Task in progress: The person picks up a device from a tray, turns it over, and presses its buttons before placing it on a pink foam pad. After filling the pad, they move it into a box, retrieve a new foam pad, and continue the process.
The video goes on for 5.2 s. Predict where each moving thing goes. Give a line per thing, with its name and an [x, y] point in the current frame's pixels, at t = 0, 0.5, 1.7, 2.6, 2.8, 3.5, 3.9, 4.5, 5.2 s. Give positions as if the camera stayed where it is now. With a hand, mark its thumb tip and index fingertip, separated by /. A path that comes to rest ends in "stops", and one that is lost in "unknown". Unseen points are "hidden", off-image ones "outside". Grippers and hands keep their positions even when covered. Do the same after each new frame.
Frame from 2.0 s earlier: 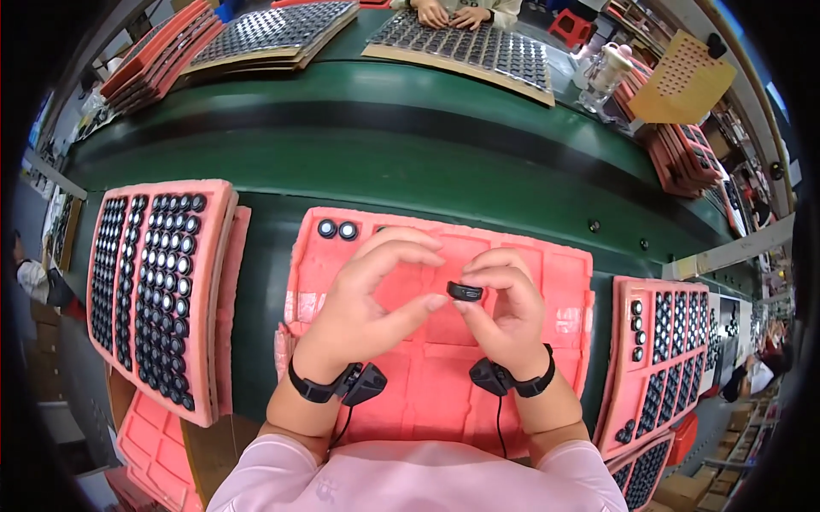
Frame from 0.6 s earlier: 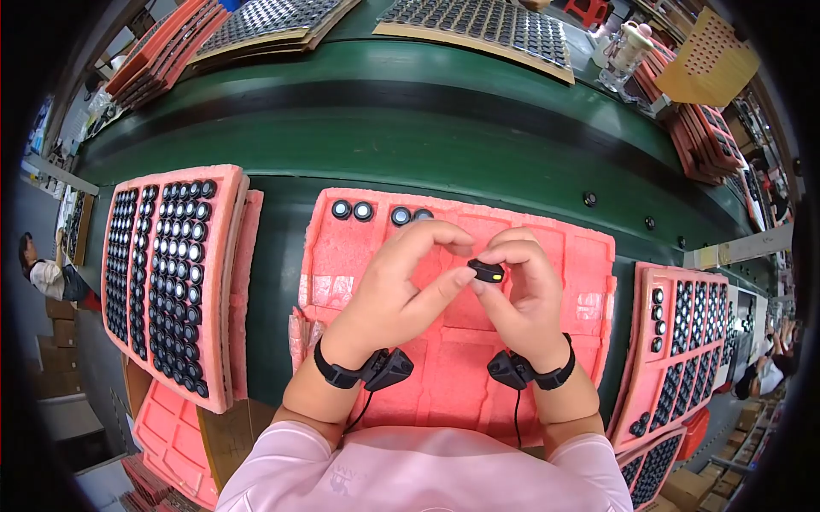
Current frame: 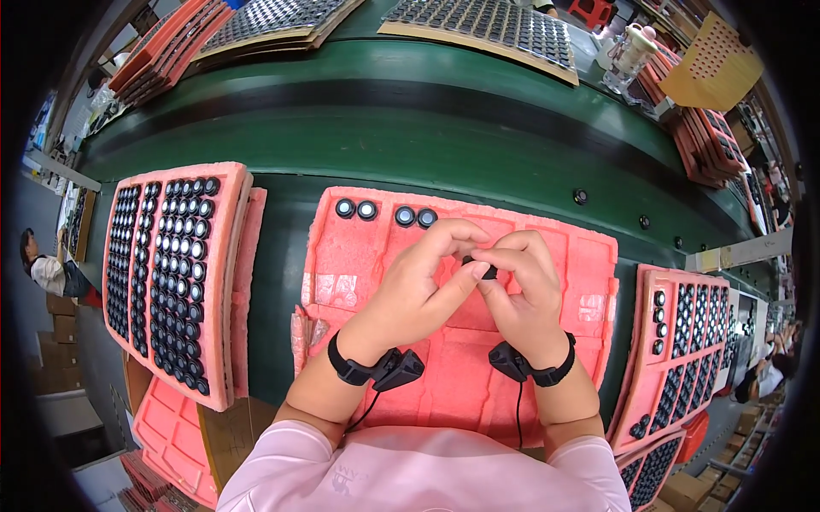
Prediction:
round black watch device: [482, 268] [486, 232] [472, 225] stops
round black watch device: [579, 197] [579, 197] [541, 182] [499, 272] [496, 274] [491, 275] [497, 276] [505, 293] [499, 289]
left hand: [480, 269]/[482, 233] [463, 266]/[449, 256] [471, 278]/[456, 269] [464, 271]/[460, 247] [482, 288]/[482, 251] [474, 290]/[490, 251] [474, 289]/[493, 258] [483, 300]/[498, 278] [483, 286]/[489, 264]
right hand: [478, 272]/[479, 253] [495, 240]/[497, 226] [539, 193]/[535, 177] [489, 276]/[499, 259] [490, 276]/[498, 260] [504, 281]/[504, 256] [494, 288]/[501, 261] [501, 301]/[515, 275] [482, 313]/[512, 268]

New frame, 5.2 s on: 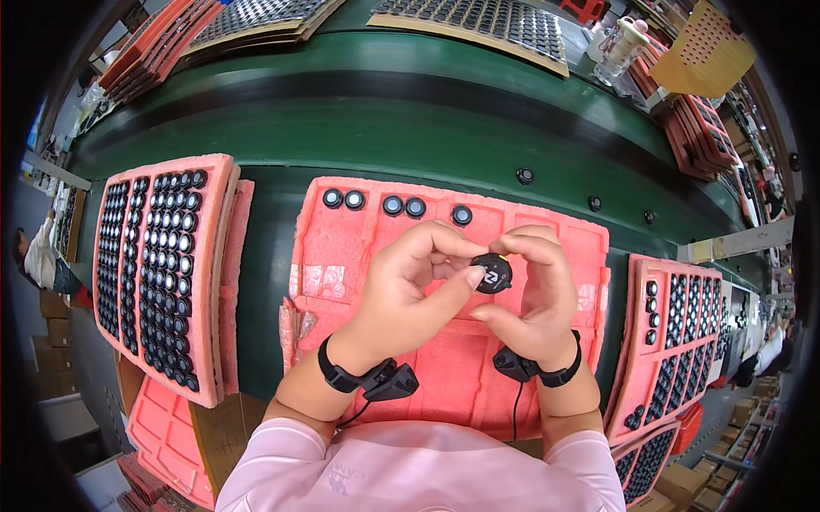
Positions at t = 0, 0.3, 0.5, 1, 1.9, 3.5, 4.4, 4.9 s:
round black watch device: [489, 273] [489, 273] [491, 275] [491, 263] [487, 217] hidden [485, 217] [485, 217]
round black watch device: [524, 175] [524, 175] [524, 175] [524, 175] [524, 175] [387, 153] [524, 269] [521, 267]
round black watch device: [594, 204] [594, 204] [594, 204] [594, 204] [594, 204] [340, 174] [498, 259] [486, 259]
left hand: [474, 272]/[479, 249] [469, 261]/[479, 249] [470, 261]/[481, 250] [469, 257]/[479, 242] [457, 250]/[465, 238] [394, 171]/[391, 158] [464, 274]/[479, 247] [454, 283]/[475, 243]
right hand: [472, 300]/[503, 253] [468, 293]/[507, 254] [469, 289]/[506, 255] [472, 283]/[505, 246] [494, 230]/[495, 218] [422, 160]/[412, 144] [498, 283]/[510, 258] [502, 291]/[531, 261]

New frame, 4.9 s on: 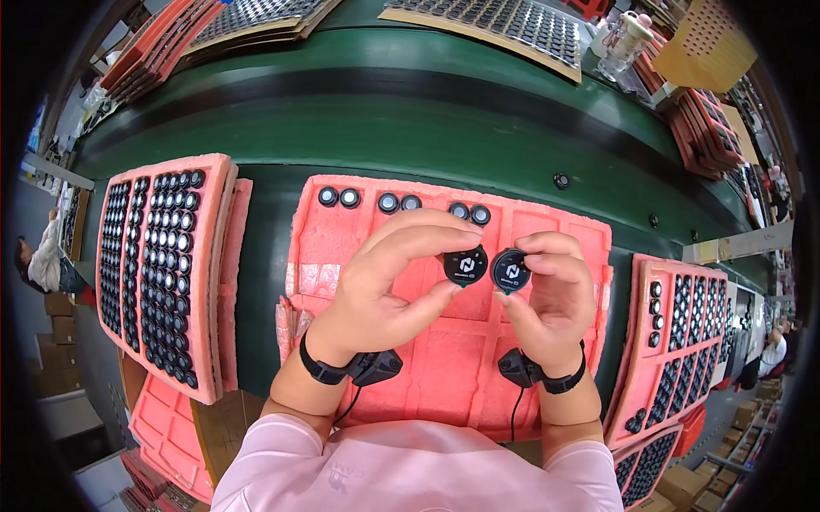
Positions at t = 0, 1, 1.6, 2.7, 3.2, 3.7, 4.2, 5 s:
round black watch device: [510, 270] [515, 276] [509, 275] [538, 211] [523, 226] stops
round black watch device: [465, 264] [469, 276] [466, 271] [481, 250] [493, 253] [499, 250] [543, 235] [542, 226]
round black watch device: [653, 220] [653, 220] [653, 220] [653, 220] [653, 220] [653, 220] [653, 220] [555, 191]
left hand: [446, 284]/[466, 244] [460, 282]/[475, 261] [467, 283]/[474, 255] [479, 257]/[479, 234] [479, 260]/[484, 240] [480, 260]/[483, 236] [484, 267]/[485, 252] [489, 257]/[488, 244]
right hand: [496, 292]/[525, 262] [503, 287]/[532, 266] [503, 283]/[520, 264] [543, 223]/[542, 208] [530, 238]/[530, 222] [505, 260]/[501, 242] [556, 242]/[556, 229] [560, 189]/[558, 173]

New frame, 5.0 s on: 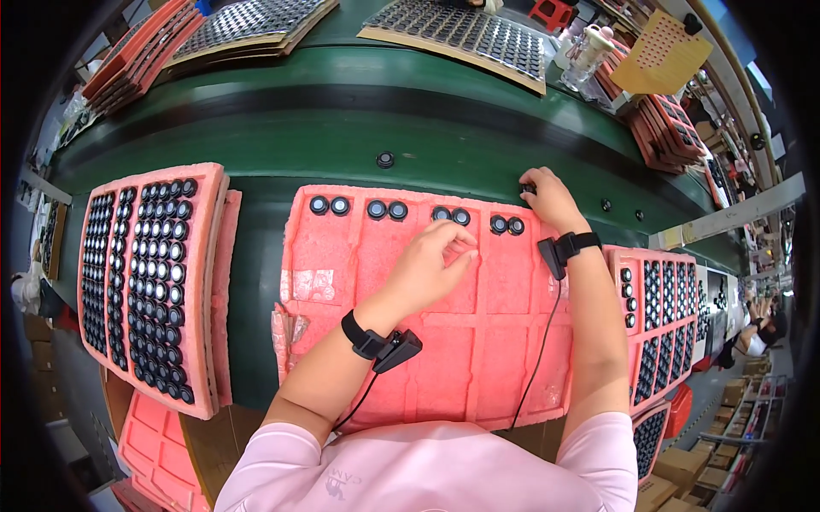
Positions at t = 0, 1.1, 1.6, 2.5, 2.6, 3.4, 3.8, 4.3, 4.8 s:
round black watch device: [384, 160] hidden [454, 252] [507, 257] [505, 260] [503, 262] [501, 266] [499, 267] hidden
round black watch device: [527, 191] [230, 185] [313, 219] [527, 228] [523, 229] [535, 229] stops
left hand: [471, 254]/[469, 243] [329, 161]/[330, 147] [395, 205]/[393, 180] [453, 282]/[465, 232] [449, 283]/[460, 230] [463, 277]/[465, 244] [452, 278]/[466, 250] [462, 281]/[464, 251] [461, 279]/[464, 254]
right hand: [528, 192]/[526, 178] [349, 157]/[345, 149] [442, 264]/[449, 240] [493, 282]/[518, 246] [491, 284]/[521, 249] [496, 274]/[507, 245] [493, 277]/[499, 254] [491, 277]/[498, 254] unknown

